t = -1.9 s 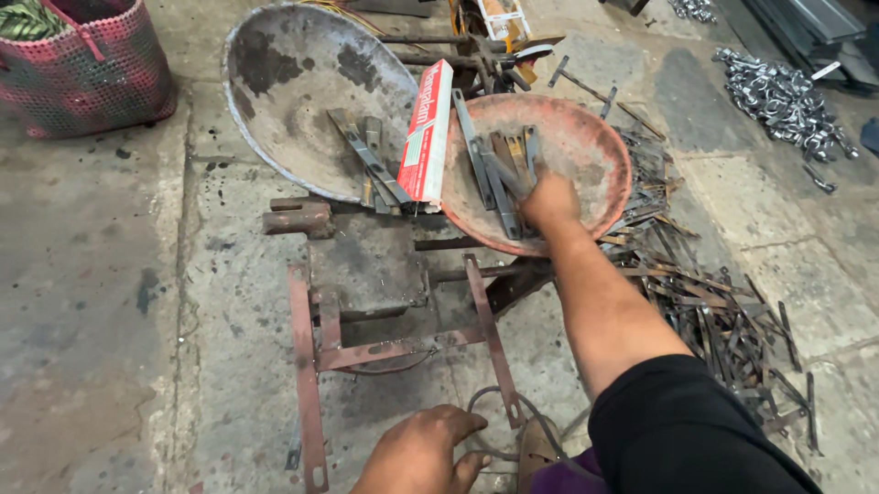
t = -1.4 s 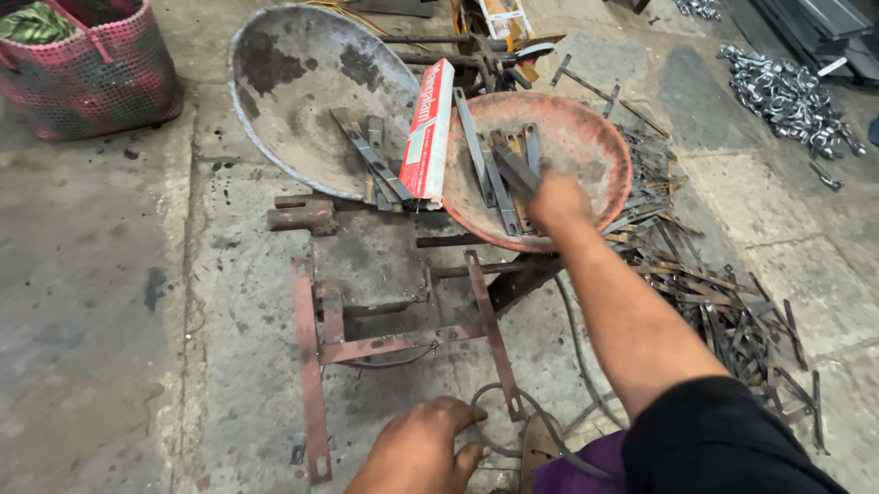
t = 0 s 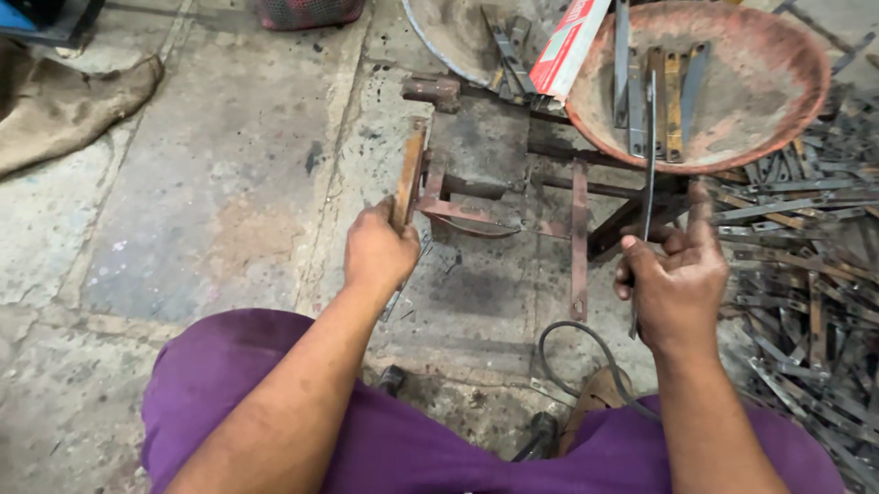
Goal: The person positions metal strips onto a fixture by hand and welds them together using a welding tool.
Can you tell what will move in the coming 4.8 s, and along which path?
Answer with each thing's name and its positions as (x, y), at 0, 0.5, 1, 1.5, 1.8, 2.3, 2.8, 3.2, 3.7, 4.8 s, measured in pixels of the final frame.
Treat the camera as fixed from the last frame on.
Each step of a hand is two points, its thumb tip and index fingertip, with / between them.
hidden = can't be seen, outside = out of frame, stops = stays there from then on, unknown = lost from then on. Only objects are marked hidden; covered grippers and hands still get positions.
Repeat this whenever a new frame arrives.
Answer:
grey metal strip with end holes: (647, 203) (640, 211) (631, 211) (617, 220) (615, 224) (605, 229) (593, 235) (587, 232) (582, 236) (579, 241)
left hand: (407, 226)/(392, 201) (407, 233)/(393, 200) (412, 234)/(393, 199) (417, 222)/(392, 183) (414, 222)/(394, 185) (413, 222)/(396, 185) (414, 217)/(391, 179) (409, 206)/(383, 171) stops
right hand: (625, 245)/(700, 187) (616, 243)/(684, 192) (609, 246)/(675, 192) (604, 248)/(659, 192) (604, 249)/(656, 195) (595, 250)/(642, 195) (582, 254)/(626, 208) (574, 249)/(619, 207) (572, 255)/(613, 211) (571, 254)/(612, 214)

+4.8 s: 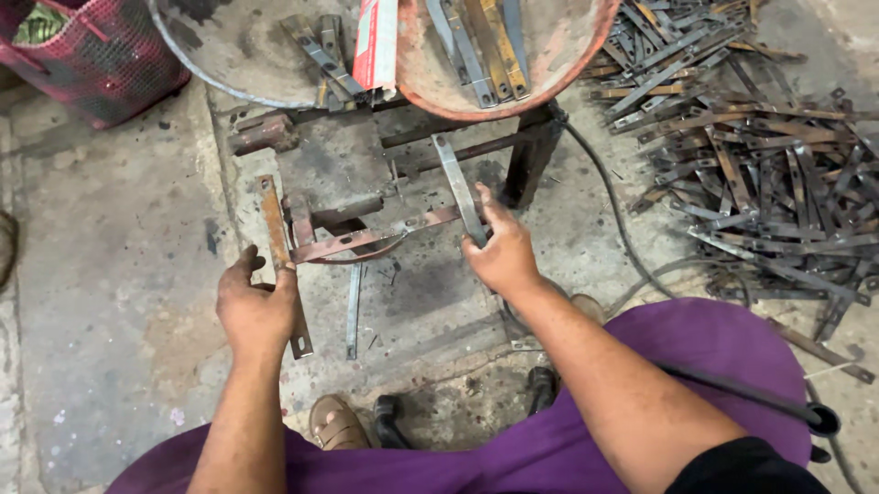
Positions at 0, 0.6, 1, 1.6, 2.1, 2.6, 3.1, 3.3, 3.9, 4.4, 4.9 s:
blue-grey metal strip with two slots: (327, 62) (327, 62) (327, 62) (333, 92) (323, 160) (310, 248) (498, 253) (516, 233) (379, 237) (385, 244) (380, 246)
left hand: (287, 268)/(251, 249) (290, 261)/(258, 244) (280, 264)/(246, 248) (357, 124)/(342, 109) (321, 92)/(313, 92) (285, 278)/(289, 275) (484, 351)/(457, 288) (479, 312)/(458, 264) (374, 249)/(382, 229) (383, 251)/(389, 234) (370, 267)/(369, 225)
right hand: (466, 236)/(481, 183) (481, 255)/(504, 186) (476, 273)/(483, 197) (459, 248)/(492, 176) (482, 200)/(509, 151) (479, 183)/(509, 169) (506, 199)/(573, 156) (525, 192)/(591, 148) (575, 159)/(637, 128) (560, 157)/(615, 122) (452, 231)/(450, 167)

